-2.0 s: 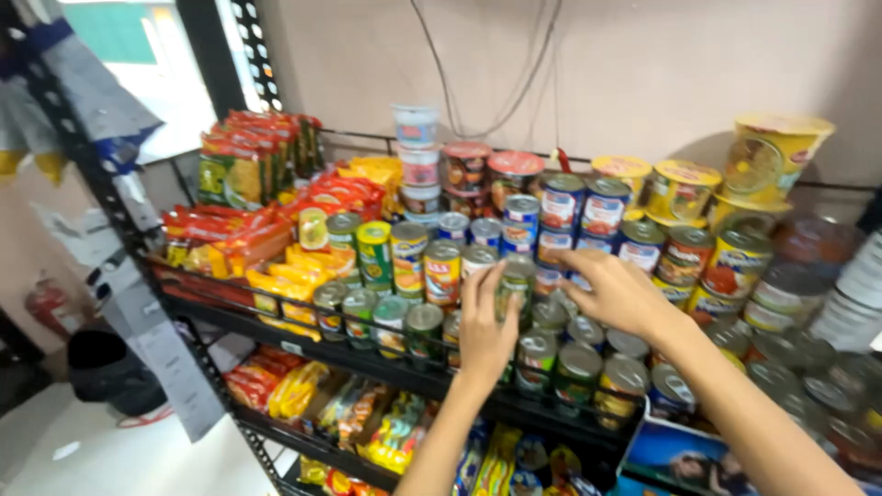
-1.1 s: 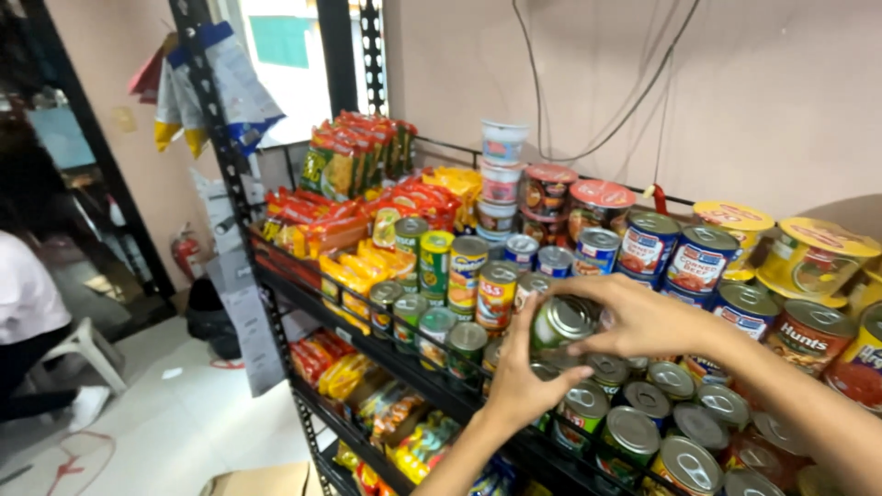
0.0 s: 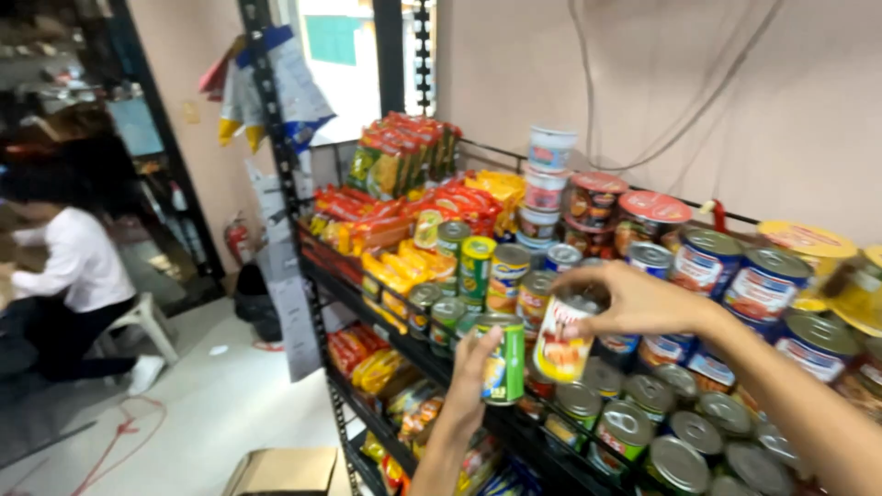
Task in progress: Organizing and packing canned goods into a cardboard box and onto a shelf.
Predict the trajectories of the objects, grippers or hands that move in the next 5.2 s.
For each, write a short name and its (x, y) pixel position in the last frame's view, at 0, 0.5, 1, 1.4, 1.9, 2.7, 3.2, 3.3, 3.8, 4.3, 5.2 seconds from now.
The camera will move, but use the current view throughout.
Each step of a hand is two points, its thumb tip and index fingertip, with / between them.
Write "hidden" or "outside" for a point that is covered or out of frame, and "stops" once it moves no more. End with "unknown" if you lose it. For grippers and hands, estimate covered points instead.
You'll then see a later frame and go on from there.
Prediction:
green Fresca can with plain silver lid: (500, 360) (362, 443) outside outside outside outside outside outside outside outside outside
white and yellow can: (566, 335) (415, 415) outside outside outside outside outside stops
left hand: (495, 331)/(509, 331) (367, 418)/(381, 402) outside outside outside outside outside outside outside outside outside
right hand: (570, 336)/(552, 290) (402, 423)/(406, 378) outside/(358, 479) outside outside outside outside outside outside outside outside

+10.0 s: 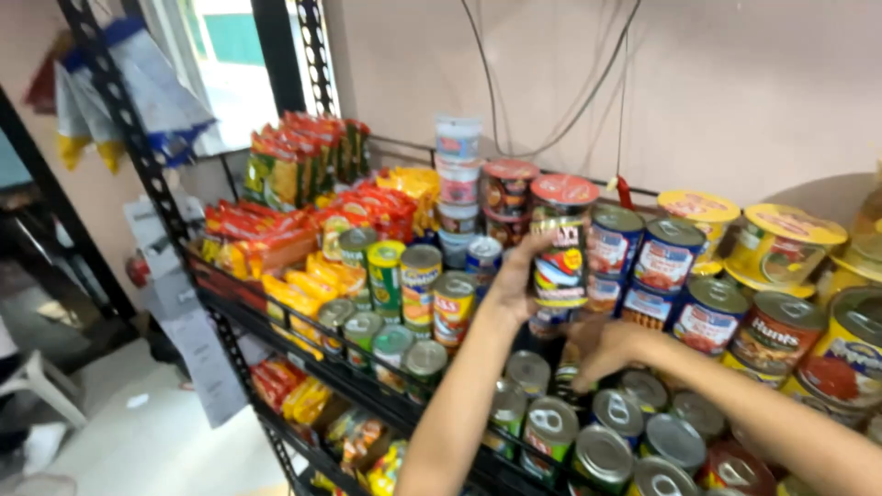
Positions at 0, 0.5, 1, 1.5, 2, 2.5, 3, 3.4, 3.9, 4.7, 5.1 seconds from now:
black sardines can: (560, 262) (583, 284) (594, 290) (596, 293) (653, 347) (633, 326) (572, 367) outside outside outside outside
green Fresca tuna caldereta can: (571, 366) (629, 307) (636, 286) (739, 304) (731, 374) (726, 399) (718, 471) outside outside outside outside
left hand: (550, 234)/(583, 227) (577, 240)/(605, 249) (587, 253)/(607, 249) (588, 242)/(647, 270) (661, 296)/(692, 325) (647, 275)/(664, 307) (581, 346)/(591, 323) outside outside outside outside
right hand: (584, 389)/(561, 332) (646, 346)/(622, 232) (651, 295)/(634, 280) (783, 307)/(768, 261) (763, 345)/(753, 306) (751, 380)/(739, 331) (717, 465)/(746, 388) outside outside outside outside

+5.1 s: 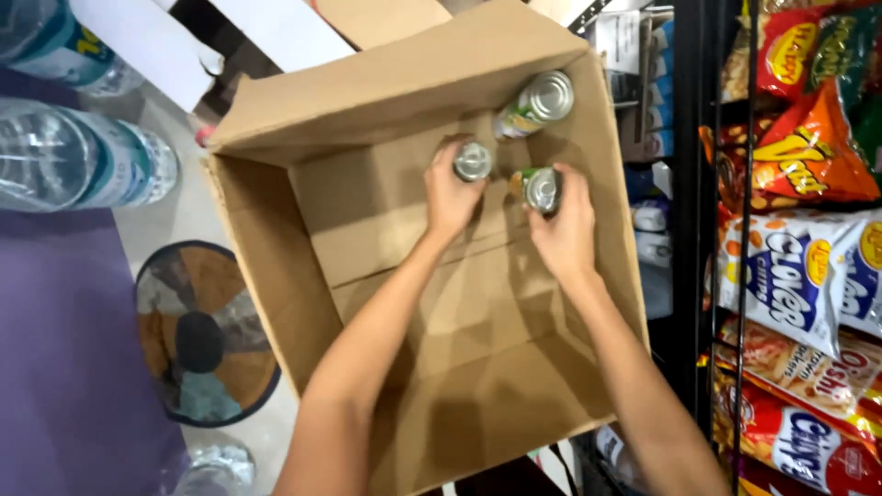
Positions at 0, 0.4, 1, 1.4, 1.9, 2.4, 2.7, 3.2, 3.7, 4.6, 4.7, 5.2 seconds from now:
black sardines can: (471, 163) (488, 133) (488, 122) (488, 122) (488, 122) (488, 122) (488, 122) (488, 122) (487, 135) (473, 248) stops
green Fresca tuna caldereta can: (535, 189) (521, 153) (531, 145) (532, 149) (538, 225) (546, 225) (494, 244) (441, 267) (438, 256) stops
left hand: (483, 174)/(472, 139) (496, 149)/(485, 108) (487, 161)/(454, 119) (473, 202)/(450, 152) (478, 222)/(455, 156) (479, 214)/(455, 155) (454, 196)/(439, 166) (471, 178)/(445, 129) (491, 156)/(473, 138) (478, 187)/(476, 157) (509, 162)/(496, 120) (537, 128)/(504, 85)
right hand: (532, 205)/(562, 164) (522, 172)/(543, 132) (526, 180)/(541, 147) (522, 182)/(534, 157) (536, 250)/(548, 208) (534, 251)/(545, 210) (500, 272)/(495, 229) (439, 297)/(449, 242) (493, 268)/(509, 235) (481, 270)/(488, 221) (491, 270)/(500, 220) (544, 217)/(566, 179)

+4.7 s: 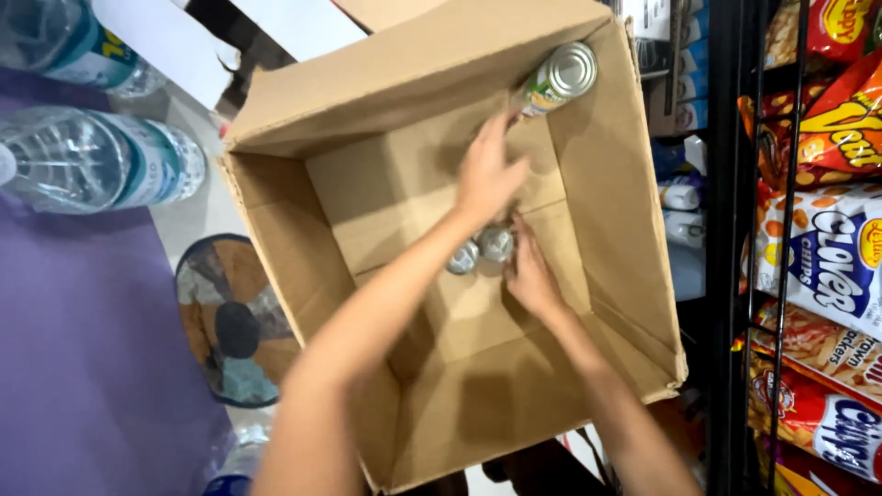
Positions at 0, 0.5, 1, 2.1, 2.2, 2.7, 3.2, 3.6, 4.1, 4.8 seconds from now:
green Fresca can with plain silver lid: (564, 74) (565, 72) (497, 191) (469, 222) (470, 221) (469, 229) (469, 229) hidden hidden hidden
left hand: (526, 151)/(510, 107) (556, 111)/(519, 66) (476, 206)/(482, 158) (467, 247)/(458, 180) (464, 244)/(462, 186) (442, 270)/(394, 212) outside unknown
right hand: (510, 262)/(518, 211) (565, 207)/(588, 166) (486, 217)/(504, 160) (473, 252)/(485, 189) (474, 248)/(481, 194) (523, 271)/(539, 229) outside unknown

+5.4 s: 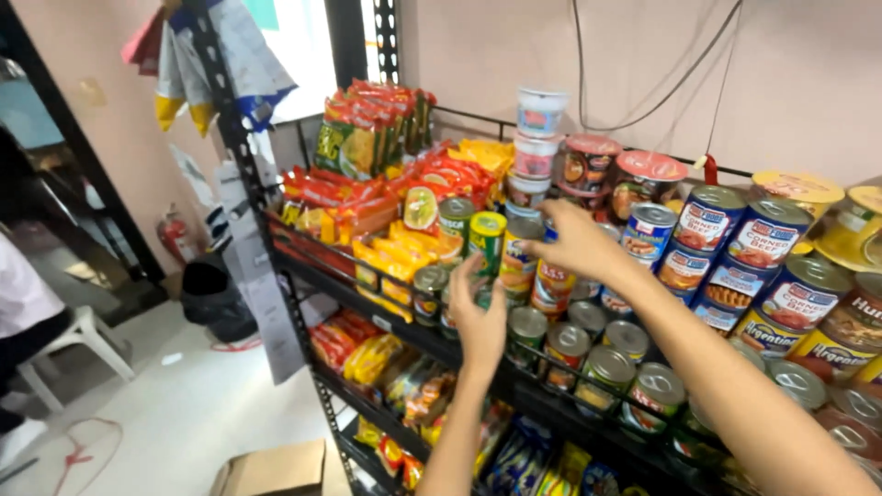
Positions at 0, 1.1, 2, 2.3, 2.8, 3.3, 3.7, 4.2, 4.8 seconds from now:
yellow Argentina can: (521, 256) (592, 267) (813, 388) outside outside (844, 485) outside outside outside
left hand: (502, 283)/(482, 255) (639, 298)/(597, 235) (830, 326)/(880, 372) outside outside outside outside/(844, 470) outside outside
right hand: (526, 245)/(541, 206) (607, 275)/(607, 229) outside outside outside outside outside outside/(666, 462) outside/(534, 481)

